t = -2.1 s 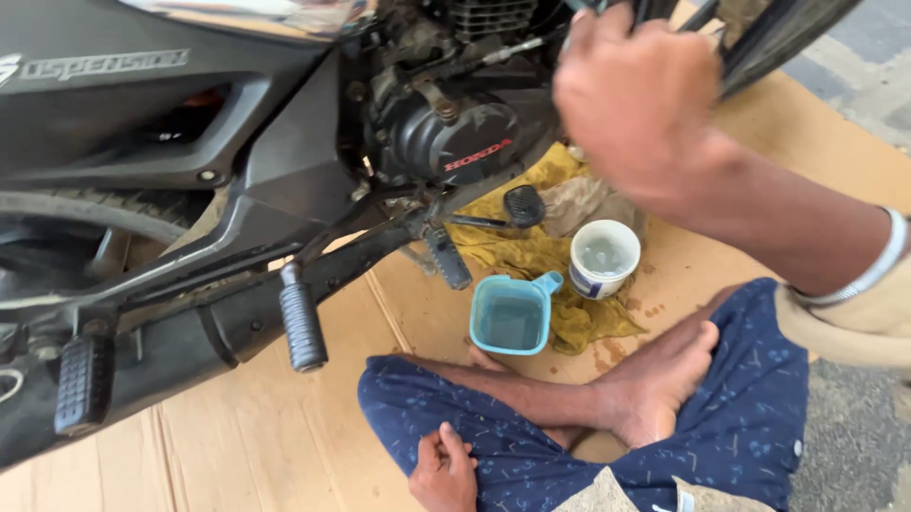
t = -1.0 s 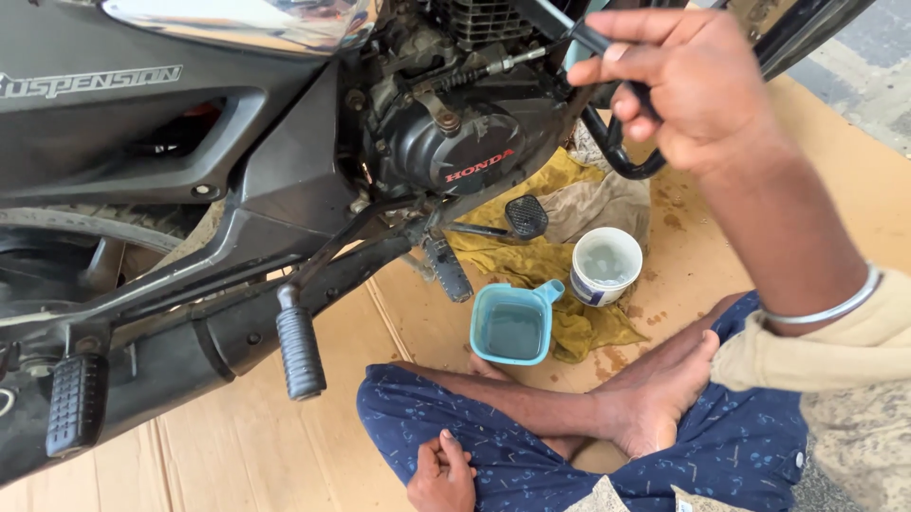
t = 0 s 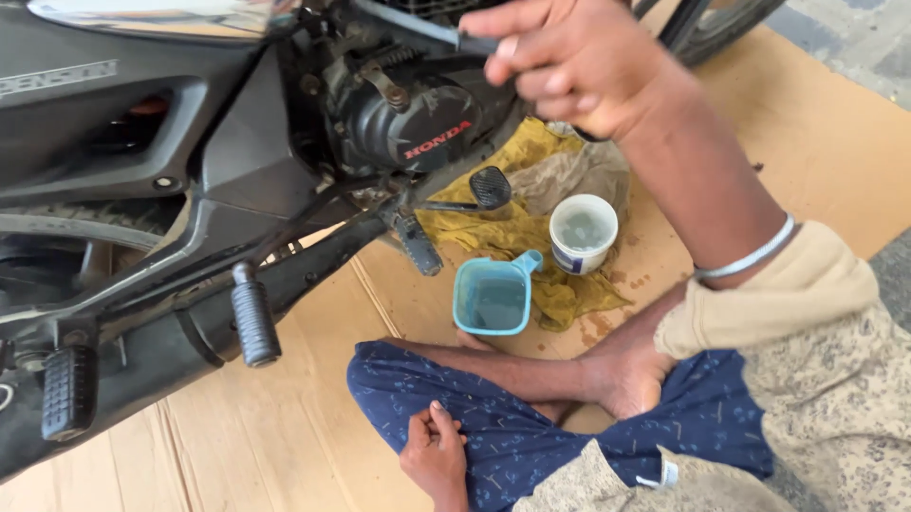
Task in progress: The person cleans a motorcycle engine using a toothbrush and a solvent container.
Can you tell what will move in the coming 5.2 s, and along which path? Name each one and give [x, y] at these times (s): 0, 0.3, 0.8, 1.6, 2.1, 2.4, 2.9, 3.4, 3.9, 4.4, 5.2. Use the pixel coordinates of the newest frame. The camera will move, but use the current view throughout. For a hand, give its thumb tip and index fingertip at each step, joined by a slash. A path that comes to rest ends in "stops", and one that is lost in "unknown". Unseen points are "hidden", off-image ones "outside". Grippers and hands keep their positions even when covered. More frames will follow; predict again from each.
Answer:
black and pale blue toothbrush: [467, 43] [540, 24] outside [503, 19] [477, 7] [470, 31] [490, 40] [492, 23] [540, 19] [498, 8] outside
right hand: [516, 46]/[489, 27] [546, 46]/[518, 5] [537, 40]/[505, 2] [533, 41]/[512, 11] [493, 21]/outside [506, 53]/[480, 20] [517, 60]/[500, 26] [499, 26]/[496, 14] [561, 40]/[537, 9] [526, 48]/[506, 17] [470, 41]/outside

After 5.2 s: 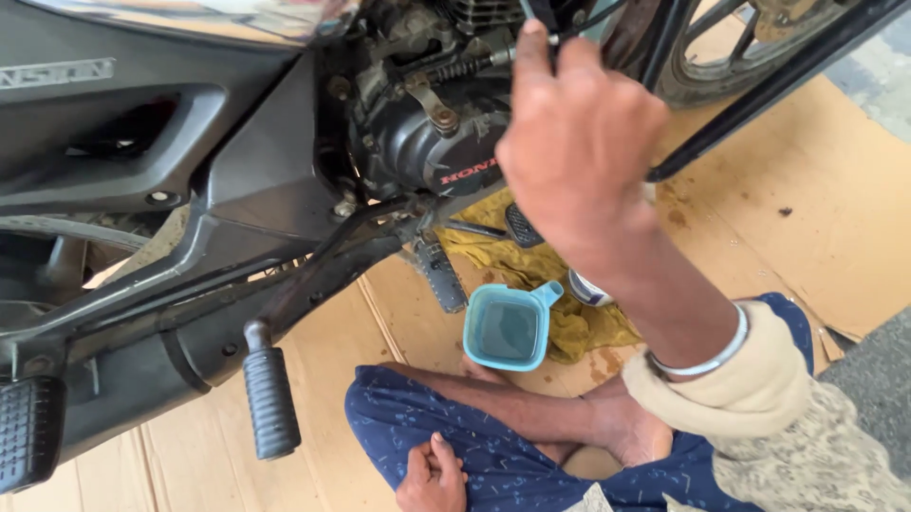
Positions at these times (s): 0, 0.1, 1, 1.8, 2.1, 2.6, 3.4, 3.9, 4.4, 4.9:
black and pale blue toothbrush: [535, 17] [543, 75] [581, 374] [496, 113] [495, 97] [478, 39] [502, 41] [501, 53] [501, 57] [490, 62]
left hand: [441, 437]/[445, 450] [440, 441]/[445, 453] [591, 387]/[600, 372] [497, 125]/[524, 142] [496, 114]/[525, 131] [464, 59]/[504, 72] [505, 49]/[537, 82] [502, 71]/[522, 112] stops
right hand: [554, 82]/[541, 25] [552, 91]/[540, 21] [613, 411]/[611, 372] [658, 319]/[660, 308] [650, 322]/[651, 311] [631, 332]/[627, 319] [622, 338]/[614, 324] stops

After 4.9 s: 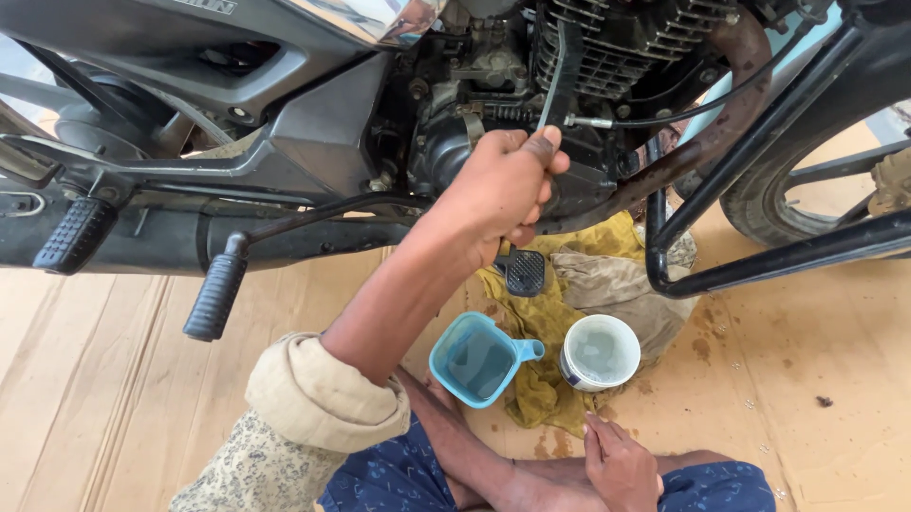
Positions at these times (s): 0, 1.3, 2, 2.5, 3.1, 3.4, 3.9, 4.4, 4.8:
black and pale blue toothbrush: [551, 117] [560, 100] [619, 200] [553, 437] [615, 371] [612, 361] [609, 385] [623, 396] [624, 407]
left hand: [555, 133]/[560, 176] [560, 110]/[564, 154] [620, 222]/[612, 259] [555, 446]/[565, 448] [523, 427]/[534, 420] [517, 424]/[526, 419] [512, 416]/[523, 412] stops
right hand: [589, 429]/[590, 414] [589, 429]/[589, 413] [581, 446]/[585, 427] [560, 473]/[572, 441] [625, 395]/[629, 380] [626, 393]/[619, 364] [624, 427]/[622, 386] [635, 436]/[639, 405] [639, 440]/[644, 423]

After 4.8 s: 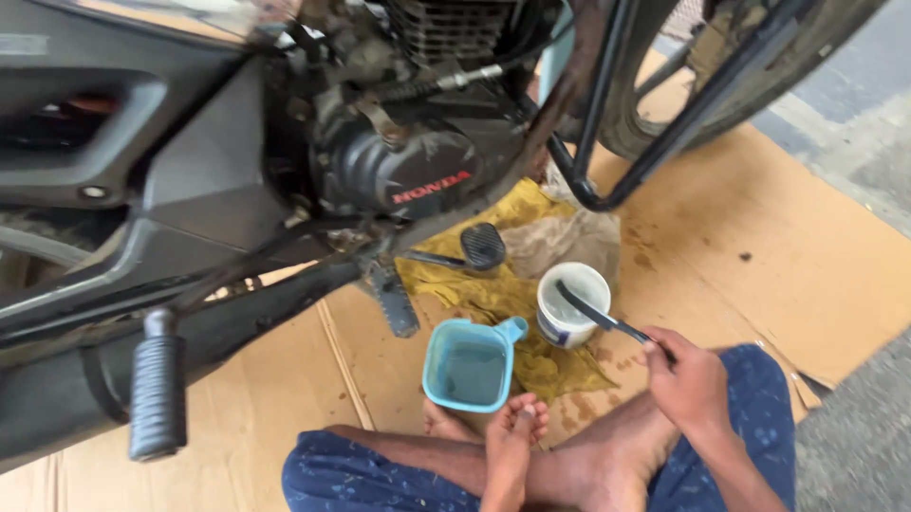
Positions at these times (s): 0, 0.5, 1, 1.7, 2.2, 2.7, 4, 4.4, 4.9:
black and pale blue toothbrush: [621, 326] [629, 323] [602, 204] [471, 55] [438, 45] [473, 38] [565, 51] [618, 75] [561, 92]
right hand: [648, 345]/[643, 329] [658, 372]/[641, 351] [622, 237]/[612, 214] [516, 74]/[498, 50] [478, 66]/[458, 35] [503, 61]/[481, 24] [606, 99]/[579, 40] [653, 114]/[624, 64] [583, 120]/[564, 98]

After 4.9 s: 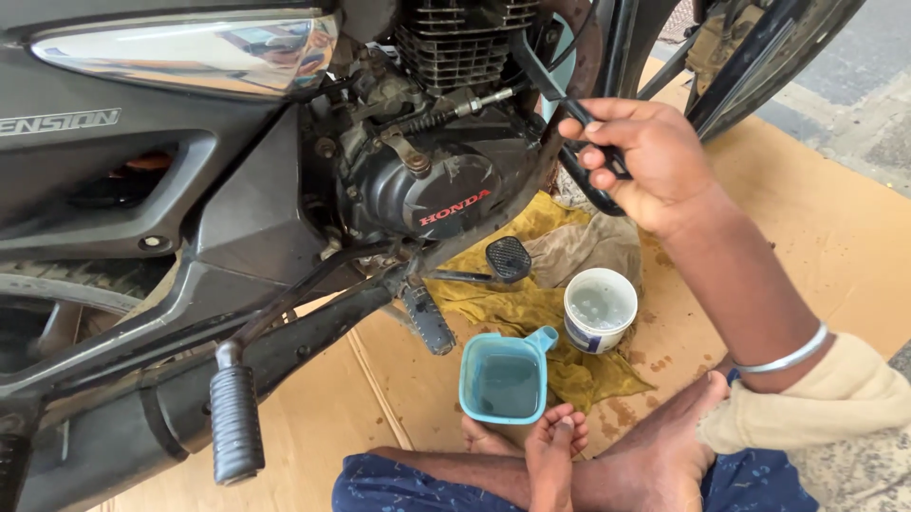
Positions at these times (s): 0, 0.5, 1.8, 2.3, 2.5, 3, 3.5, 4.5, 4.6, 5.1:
black and pale blue toothbrush: [568, 102] [533, 104] [444, 97] [404, 84] [491, 86] hidden hidden [453, 105] [447, 107] [414, 116]
left hand: [566, 416]/[570, 406] [566, 415]/[570, 406] [569, 413]/[571, 397] [562, 414]/[569, 404] [564, 411]/[567, 401] [565, 408]/[569, 397] [558, 405]/[561, 394] [556, 412]/[561, 400] [553, 412]/[558, 401] [547, 407]/[552, 396]
right hand: [592, 126]/[571, 107] [546, 126]/[534, 104] [435, 112]/[433, 85] [404, 133]/[425, 96] [481, 113]/[478, 91] [453, 106]/[455, 84] [425, 107]/[420, 86] [443, 128]/[425, 116] [457, 109]/[444, 103] [410, 142]/[420, 103]

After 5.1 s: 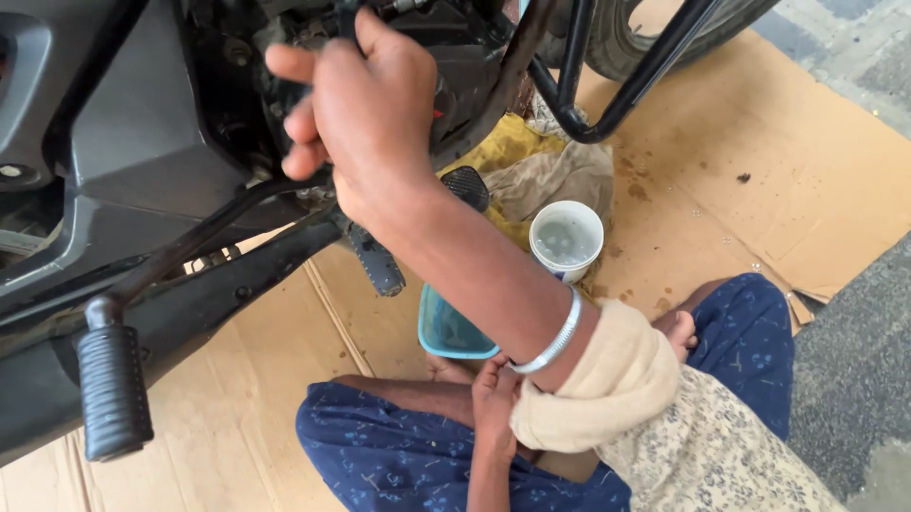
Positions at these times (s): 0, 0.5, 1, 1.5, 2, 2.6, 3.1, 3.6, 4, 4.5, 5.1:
black and pale blue toothbrush: [346, 21] [551, 225] [592, 243] [607, 229] [610, 232] [607, 249] [612, 249] [625, 206] [525, 14] [498, 23] outside
right hand: [338, 56]/[357, 5] [578, 247]/[557, 209] [606, 266]/[609, 256] [632, 236]/[620, 226] [636, 244]/[626, 230] [630, 263]/[623, 249] [637, 265]/[629, 247] [670, 237]/[646, 212] [552, 53]/[534, 23] [518, 65]/[501, 30] outside

